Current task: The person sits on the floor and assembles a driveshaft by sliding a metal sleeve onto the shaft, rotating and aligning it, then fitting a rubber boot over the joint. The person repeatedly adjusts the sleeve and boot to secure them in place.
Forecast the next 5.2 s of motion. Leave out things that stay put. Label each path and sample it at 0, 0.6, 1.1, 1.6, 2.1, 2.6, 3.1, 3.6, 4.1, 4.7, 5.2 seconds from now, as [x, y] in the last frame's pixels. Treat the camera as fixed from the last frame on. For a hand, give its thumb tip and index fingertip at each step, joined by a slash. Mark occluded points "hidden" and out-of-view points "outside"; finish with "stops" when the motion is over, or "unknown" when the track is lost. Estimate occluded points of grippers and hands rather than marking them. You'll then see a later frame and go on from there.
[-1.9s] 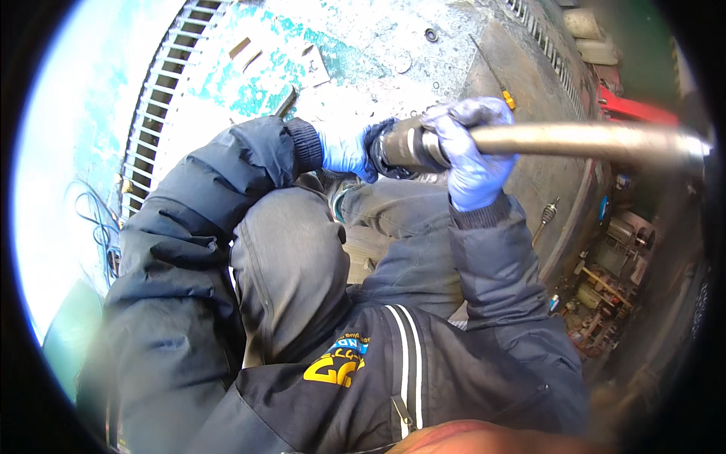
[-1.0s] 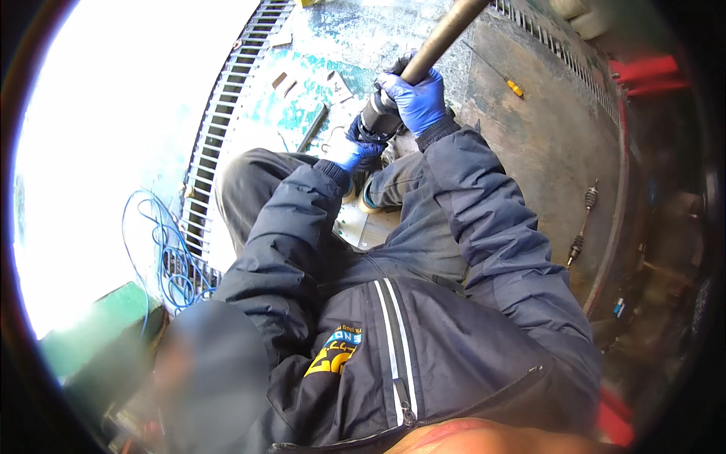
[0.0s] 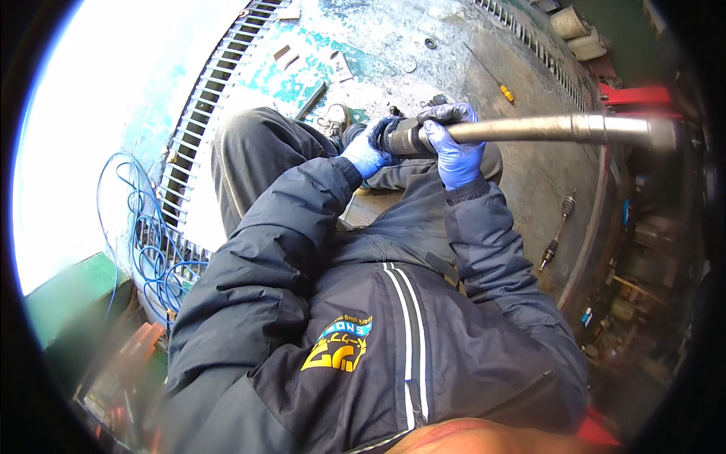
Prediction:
steel driveshaft with metal joint sleeve and black rubber boots: [406, 138] [416, 149] [411, 149] [411, 154] [423, 152] [417, 123] [408, 116] [407, 107] [408, 109] [399, 99] [398, 103]
left hand: [400, 162]/[399, 121] [406, 174]/[414, 132] [402, 175]/[412, 138] [402, 168]/[407, 142] [409, 177]/[428, 144] [387, 153]/[418, 136] [390, 151]/[413, 128] [385, 143]/[410, 117] [391, 137]/[413, 118] [386, 133]/[408, 111] [381, 140]/[409, 114]
right hand: [427, 127]/[439, 117] [441, 145]/[453, 138] [432, 141]/[449, 141] [435, 145]/[452, 147] [450, 148]/[461, 145] [442, 100]/[453, 101] [424, 86]/[436, 83] [421, 79]/[433, 75] [428, 84]/[441, 85] [416, 66]/[431, 68] [421, 70]/[430, 66]

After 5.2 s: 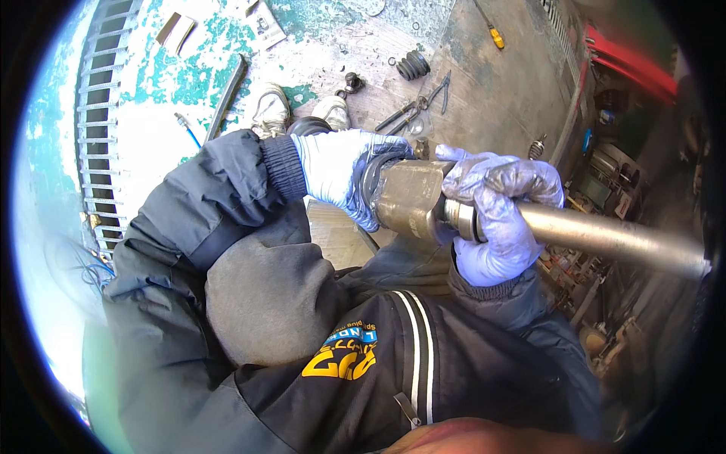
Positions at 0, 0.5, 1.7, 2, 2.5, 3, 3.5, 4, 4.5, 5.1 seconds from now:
steel driveshaft with metal joint sleeve and black rubber boots: [411, 197] [419, 179] [408, 150] [417, 144] [436, 134] [464, 125] [450, 137] [429, 141] [423, 145] [418, 130]
left hand: [371, 227]/[412, 168] [394, 195]/[410, 172] [393, 193]/[415, 144] [404, 172]/[417, 124] [382, 161]/[383, 113] [406, 164]/[414, 122] [398, 158]/[399, 116] [385, 151]/[381, 109] [386, 155]/[387, 123] [373, 155]/[368, 120]
right hand: [487, 191]/[505, 176] [494, 176]/[510, 160] [457, 129]/[479, 122] [494, 118]/[500, 102] [636, 92]/[609, 96] [629, 83]/[612, 100] [668, 116]/[640, 110] [677, 153]/[638, 91] unknown

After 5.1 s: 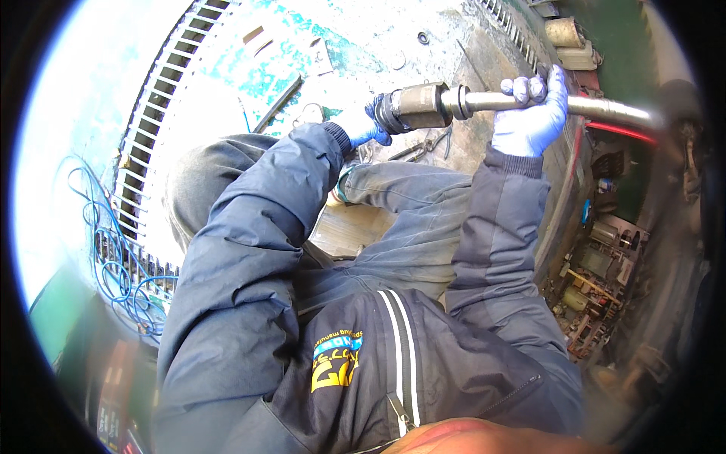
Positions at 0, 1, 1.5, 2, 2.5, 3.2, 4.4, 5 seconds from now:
steel driveshaft with metal joint sleeve and black rubber boots: [420, 107] [419, 102] [418, 106] [409, 99] stops
left hand: [389, 144]/[388, 124] [385, 143]/[384, 121] [388, 144]/[387, 120] [391, 139]/[386, 110] [388, 144]/[385, 118] [388, 139]/[384, 114] [395, 137]/[392, 107] [390, 139]/[387, 107]
right hand: [559, 73]/[548, 81] [541, 29]/[531, 40] [530, 67]/[509, 50] [510, 22]/[502, 38] [496, 27]/[493, 33] [482, 12]/[478, 27] [504, 61]/[498, 71] [500, 21]/[493, 35]

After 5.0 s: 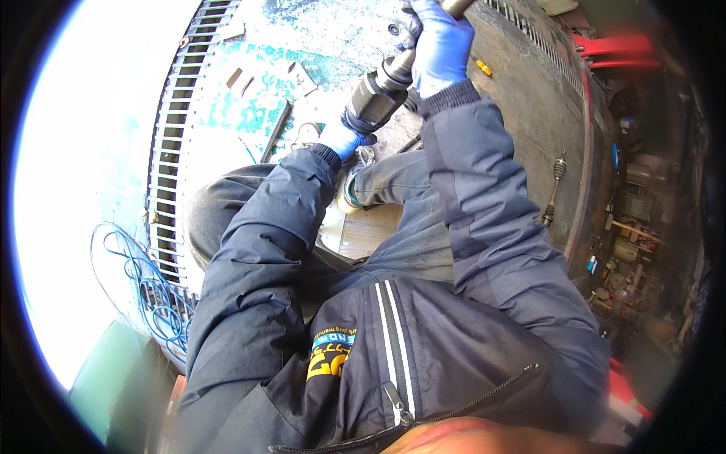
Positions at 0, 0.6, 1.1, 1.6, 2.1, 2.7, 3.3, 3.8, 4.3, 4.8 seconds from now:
steel driveshaft with metal joint sleeve and black rubber boots: [375, 100] [374, 96] [388, 100] [385, 97] [400, 94] [434, 120] [492, 113] [454, 111] [435, 92] [425, 81]
left hand: [378, 137]/[368, 108] [376, 137]/[369, 113] [371, 131]/[374, 114] [376, 134]/[373, 118] [387, 141]/[382, 117] [400, 150]/[400, 140] [409, 121]/[403, 121] [365, 131]/[362, 131] [350, 125]/[343, 125] [339, 114]/[332, 116]
right hand: outside/[416, 10] outside [477, 23]/[468, 38] [452, 3]/[448, 17] [457, 25]/[455, 34] [497, 76]/[492, 87] [557, 99]/[549, 103] [528, 77]/[522, 87] [505, 54]/[499, 62] [493, 42]/[486, 49]

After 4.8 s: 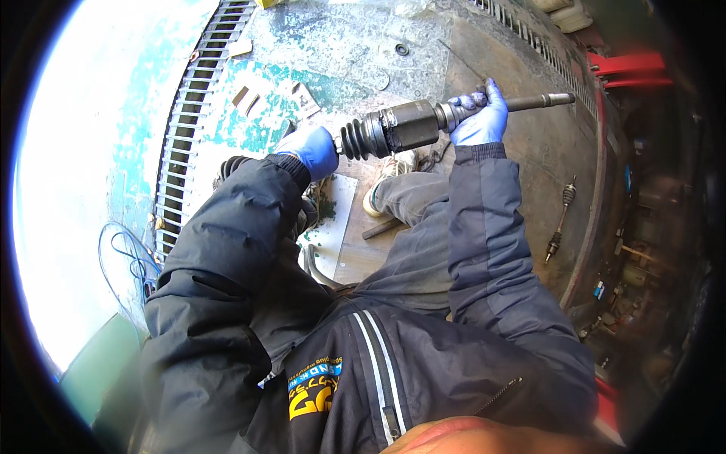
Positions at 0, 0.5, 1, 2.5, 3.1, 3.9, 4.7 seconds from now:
steel driveshaft with metal joint sleeve and black rubber boots: [412, 125] [413, 120] [414, 120] [405, 168] [383, 201] [351, 224] [353, 218]
left hand: [326, 154]/[320, 155] [326, 152]/[319, 153] [330, 152]/[323, 152] [396, 174]/[391, 159] [384, 212]/[386, 187] [362, 242]/[349, 176] [356, 221]/[346, 180]
right hand: [491, 79]/[482, 88] [491, 77]/[483, 85] [498, 77]/[491, 87] [487, 116]/[485, 134] [435, 163]/[440, 173] [392, 200]/[398, 209] [375, 208]/[374, 202]

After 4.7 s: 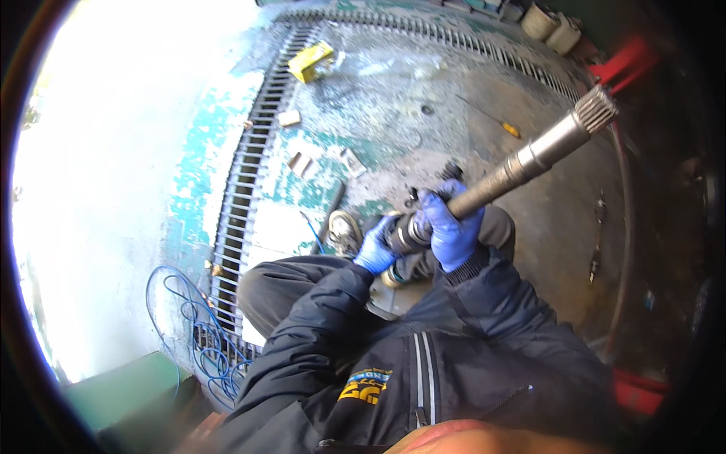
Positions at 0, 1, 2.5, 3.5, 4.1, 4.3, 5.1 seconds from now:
steel driveshaft with metal joint sleeve and black rubber boots: [410, 232] [402, 219] [413, 219] [432, 216] [439, 214] [431, 214] [421, 217]
left hand: [411, 246]/[399, 213] [412, 233]/[397, 201] [415, 235]/[404, 205] [424, 233]/[418, 203] [426, 232]/[419, 203] [425, 231]/[417, 201] [422, 229]/[413, 201]
right hand: [427, 202]/[426, 199] [423, 180]/[429, 186] [434, 172]/[439, 176] [481, 150]/[476, 167] [494, 146]/[486, 162] [491, 155]/[481, 169] [464, 173]/[454, 186]

